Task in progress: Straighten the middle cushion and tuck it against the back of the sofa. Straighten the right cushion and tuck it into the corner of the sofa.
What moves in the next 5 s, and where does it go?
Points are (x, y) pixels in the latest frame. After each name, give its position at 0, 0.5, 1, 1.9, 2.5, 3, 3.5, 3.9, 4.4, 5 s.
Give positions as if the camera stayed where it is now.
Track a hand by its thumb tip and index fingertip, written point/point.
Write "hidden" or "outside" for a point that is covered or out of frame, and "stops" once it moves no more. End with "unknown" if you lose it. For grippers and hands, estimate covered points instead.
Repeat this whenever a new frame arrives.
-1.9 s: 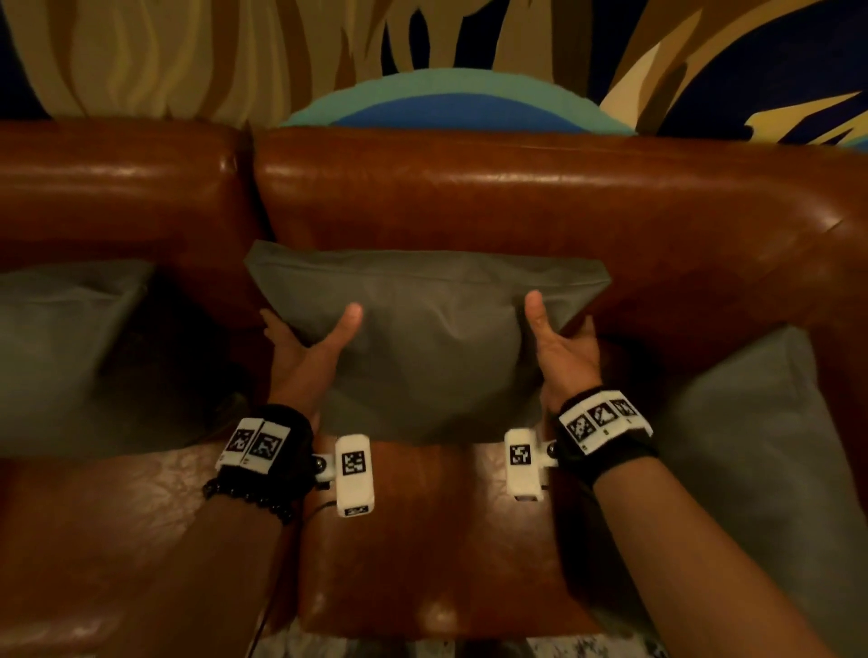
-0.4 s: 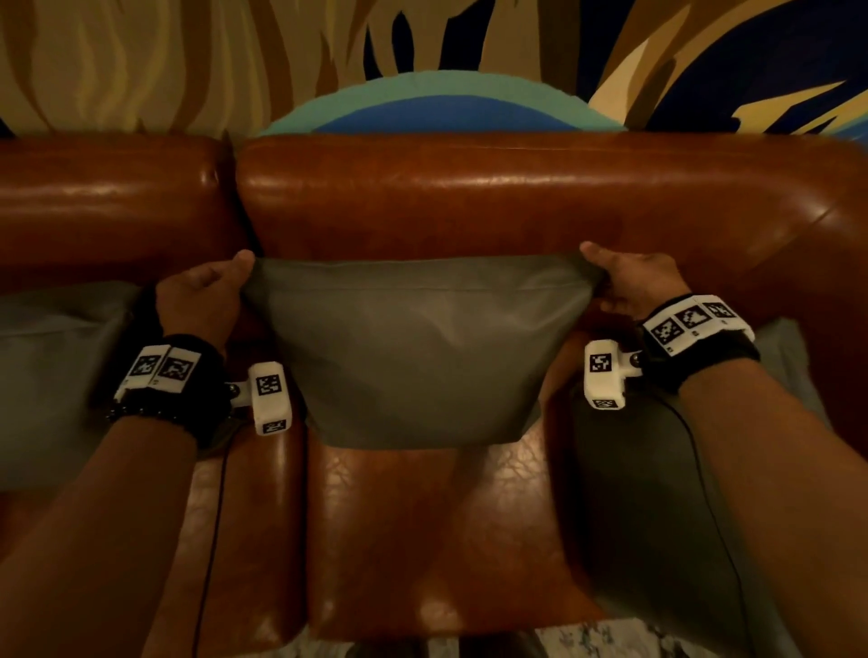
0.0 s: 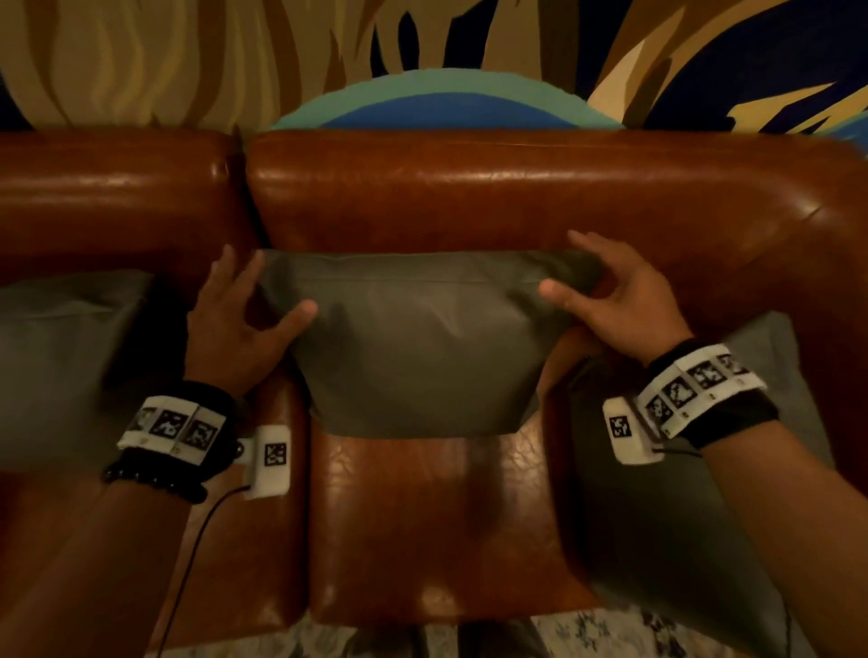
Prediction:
gray-green square cushion: (426, 339) (417, 340) (423, 336) (405, 333) stops
gray-green square cushion: (705, 502) (705, 502) (705, 502) (705, 502) (767, 494) (786, 499) (773, 501) (770, 494) (783, 504) (763, 504)
left hand: (310, 307)/(262, 255) (366, 364)/(353, 291) (362, 399)/(355, 330) (609, 535)/(541, 473) (744, 493)/(628, 452) (806, 527)/(674, 460) (693, 443)/(620, 407) (752, 448)/(669, 392) (733, 465)/(658, 401) (725, 522)/(617, 470)
right hand: (545, 281)/(569, 231) (457, 380)/(455, 309) (458, 407)/(444, 341) (699, 527)/(828, 461) (771, 545)/(848, 460) (795, 538)/(798, 471) (780, 529)/(794, 446) (781, 522)/(768, 462) (770, 484)/(828, 379) (706, 489)/(687, 394)

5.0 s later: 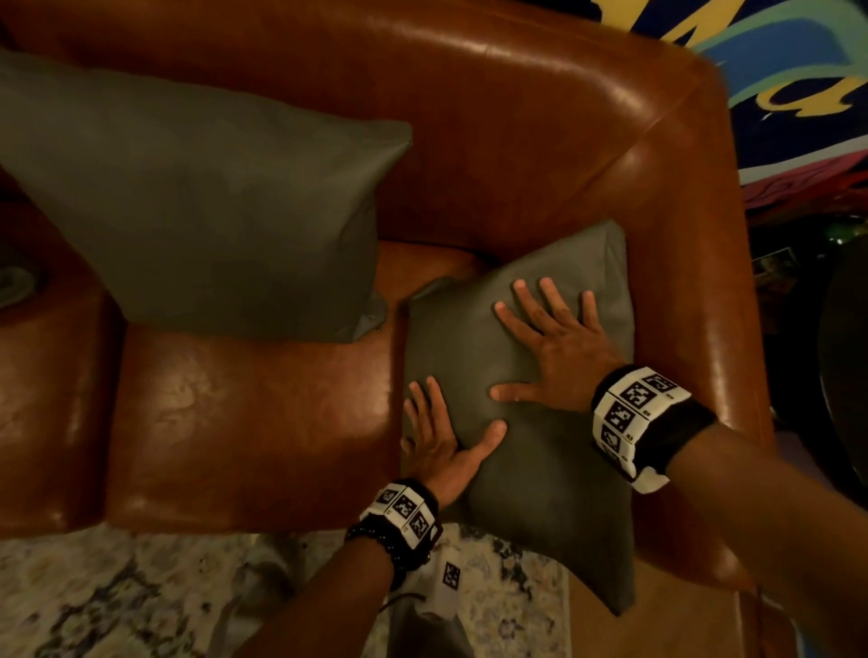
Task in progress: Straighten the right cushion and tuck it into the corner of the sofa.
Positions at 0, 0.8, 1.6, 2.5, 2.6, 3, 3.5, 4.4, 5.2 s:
gray-green square cushion: (526, 400) (528, 412) (528, 411) (512, 420) (514, 422) (511, 440) (509, 451) (297, 435) hidden
left hand: (503, 424)/(431, 379) (501, 472)/(416, 404) (512, 487)/(440, 372) (530, 527)/(466, 405) (535, 527)/(490, 423) (539, 610)/(537, 512) (525, 633)/(519, 541) outside outside
right hand: (488, 389)/(500, 300) (499, 414)/(512, 311) (499, 404)/(519, 304) (517, 423)/(567, 310) (520, 424)/(570, 311) (476, 382)/(487, 292) (491, 319)/(508, 261) outside outside

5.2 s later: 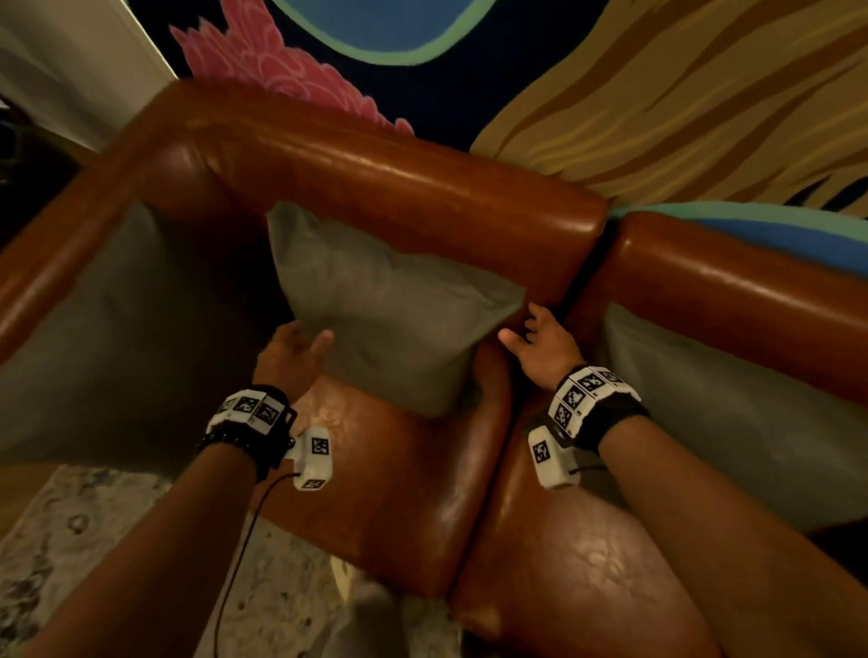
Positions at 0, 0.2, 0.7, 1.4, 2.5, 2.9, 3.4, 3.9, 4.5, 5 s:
gray-green square cushion: (387, 312) (392, 310) (390, 319) (400, 325) (416, 308) (419, 310) (421, 314) (421, 317) (416, 321) (413, 318)
left hand: (328, 334)/(303, 327) (311, 273)/(292, 286) (296, 215)/(299, 240) (318, 265)/(291, 271) (412, 292)/(329, 283) (417, 286)/(342, 275) (423, 283)/(359, 268) (425, 279)/(368, 269) (398, 313)/(325, 287) (369, 292)/(350, 258)
right hand: (499, 333)/(530, 305) (495, 310)/(517, 297) (494, 307)/(497, 319) (522, 303)/(523, 309) (416, 273)/(444, 314) (425, 280)/(443, 303) (432, 279)/(452, 301) (428, 264)/(462, 295) (429, 299)/(465, 332) (497, 270)/(521, 290)

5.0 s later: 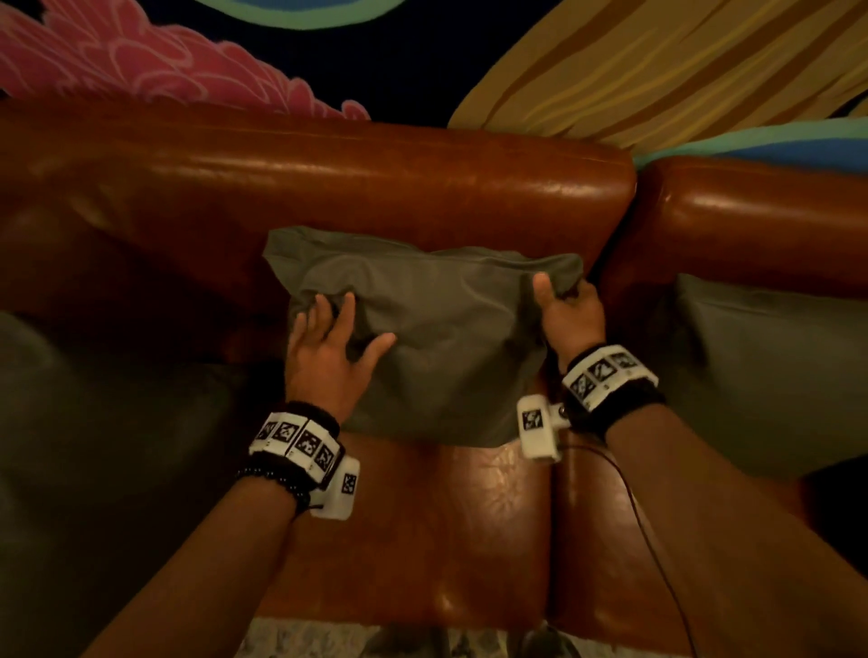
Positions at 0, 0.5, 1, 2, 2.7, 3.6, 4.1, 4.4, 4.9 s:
gray-green square cushion: (423, 339) (418, 337) (425, 321) (422, 329) (412, 336) stops
left hand: (392, 340)/(345, 300) (434, 417)/(478, 329) (433, 404)/(480, 304) (429, 387)/(419, 282) (428, 414)/(415, 308) (451, 392)/(367, 356) (378, 381)/(307, 388) (425, 405)/(340, 407) (416, 419)/(429, 417)
right hand: (534, 267)/(554, 280) (554, 260)/(560, 262) (565, 251)/(581, 255) (464, 404)/(457, 301) (435, 421)/(431, 329) (467, 403)/(468, 306) (460, 409)/(410, 365) (454, 401)/(413, 338) (455, 391)/(429, 286)

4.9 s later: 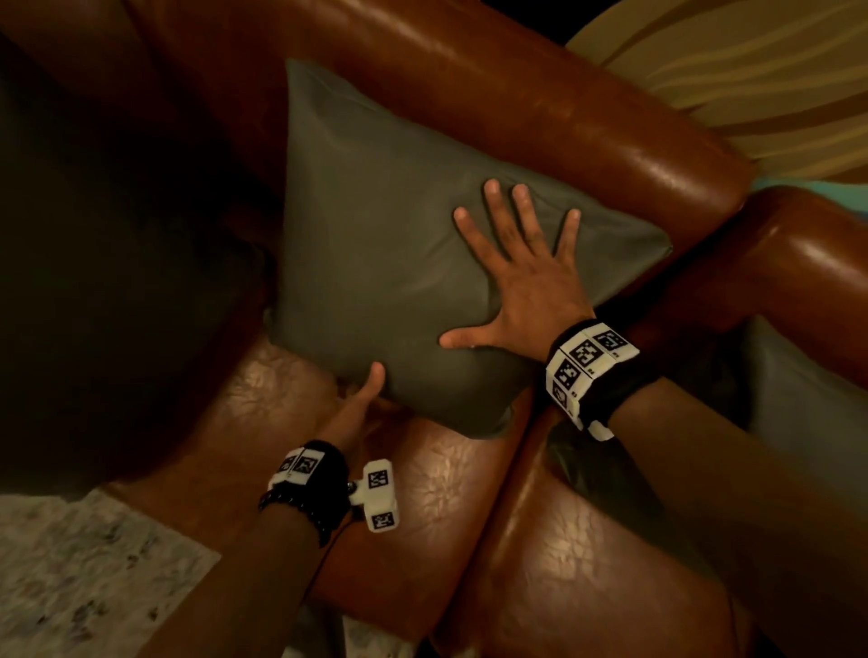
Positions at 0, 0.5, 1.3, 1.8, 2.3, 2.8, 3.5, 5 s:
gray-green square cushion: (95, 292) (95, 292) (95, 292) (95, 292) (95, 292) (95, 292) (95, 292) outside
left hand: (386, 361)/(401, 367) (388, 363)/(392, 370) (405, 356)/(293, 262) (410, 352)/(320, 233) (342, 333)/(262, 269) (359, 340)/(282, 250) (306, 246)/(269, 166) outside
right hand: (444, 341)/(467, 211) (433, 346)/(464, 218) (455, 406)/(412, 306) (451, 393)/(443, 264) (432, 374)/(449, 236) (419, 351)/(429, 237) (348, 280)/(362, 198) (40, 217)/(136, 115)

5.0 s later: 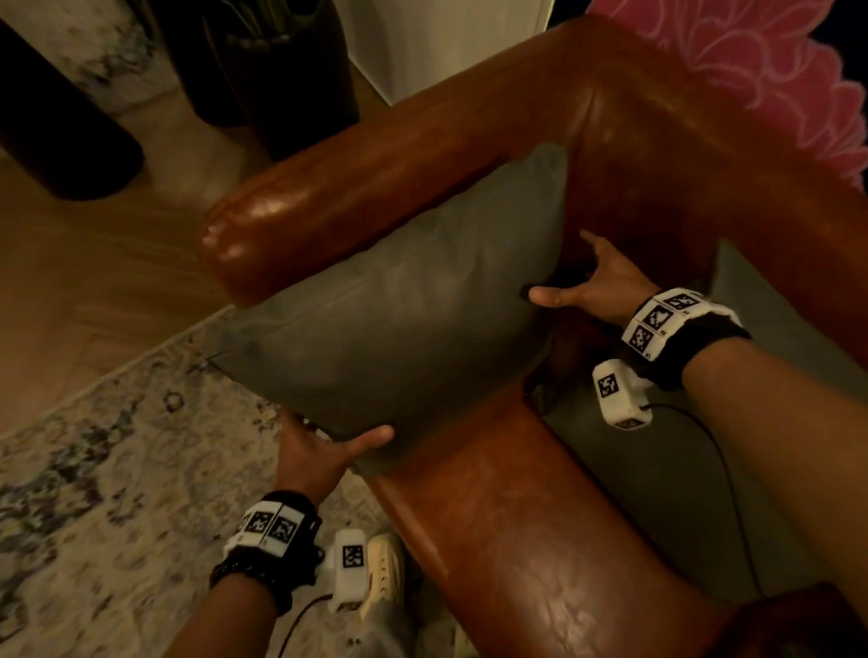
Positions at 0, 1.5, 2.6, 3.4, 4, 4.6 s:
gray-green square cushion: (414, 312) (423, 302) (427, 300) (432, 298) (414, 294) (412, 293)
left hand: (387, 434)/(310, 382) (431, 447)/(419, 319) (417, 409)/(353, 366) (393, 365)/(253, 316) (438, 416)/(475, 303) (530, 423)/(504, 318)
right hand: (529, 294)/(581, 232) (476, 335)/(554, 242) (504, 303)/(537, 228) (499, 300)/(590, 219) (480, 341)/(540, 237) (569, 352)/(620, 266)

